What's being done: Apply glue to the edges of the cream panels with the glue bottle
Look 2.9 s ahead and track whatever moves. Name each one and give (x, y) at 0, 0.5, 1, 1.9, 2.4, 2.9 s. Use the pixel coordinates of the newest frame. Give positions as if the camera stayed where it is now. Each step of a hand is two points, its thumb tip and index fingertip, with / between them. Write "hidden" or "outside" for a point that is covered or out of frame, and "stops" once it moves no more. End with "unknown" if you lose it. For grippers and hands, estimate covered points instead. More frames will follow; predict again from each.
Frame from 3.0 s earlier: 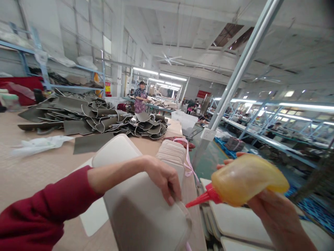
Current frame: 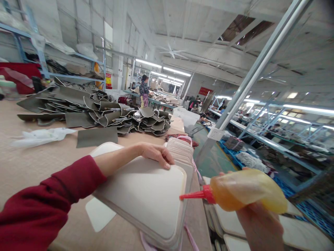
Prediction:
glue squeeze bottle with red nozzle: (241, 190) (243, 196) (243, 194) (245, 191) (235, 185) (228, 185)
cream rounded panel: (142, 195) (140, 191) (139, 183) (138, 192) (142, 192) (141, 197)
left hand: (172, 171)/(174, 176) (170, 168)/(173, 172) (166, 160)/(171, 163) (163, 150)/(166, 149) (161, 150)/(162, 150) (161, 148)/(159, 150)
right hand: (247, 196)/(242, 173) (247, 200)/(238, 179) unknown

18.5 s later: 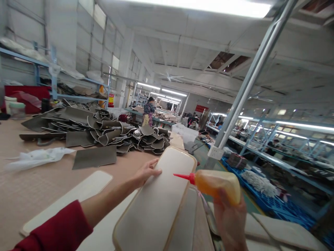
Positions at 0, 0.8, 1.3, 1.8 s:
glue squeeze bottle with red nozzle: (215, 185) hidden hidden (201, 188)
cream rounded panel: (157, 202) (157, 198) (160, 191) (152, 190)
left hand: (164, 171)/(161, 158) (158, 176)/(166, 161) (159, 175)/(168, 160) (157, 171)/(163, 157)

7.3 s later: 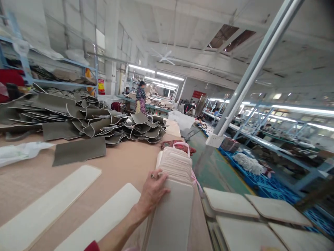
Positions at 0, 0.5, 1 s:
glue squeeze bottle with red nozzle: hidden (310, 228) outside
cream rounded panel: (171, 220) (195, 250) outside
left hand: (167, 189)/(168, 175) (194, 218)/(195, 208) outside

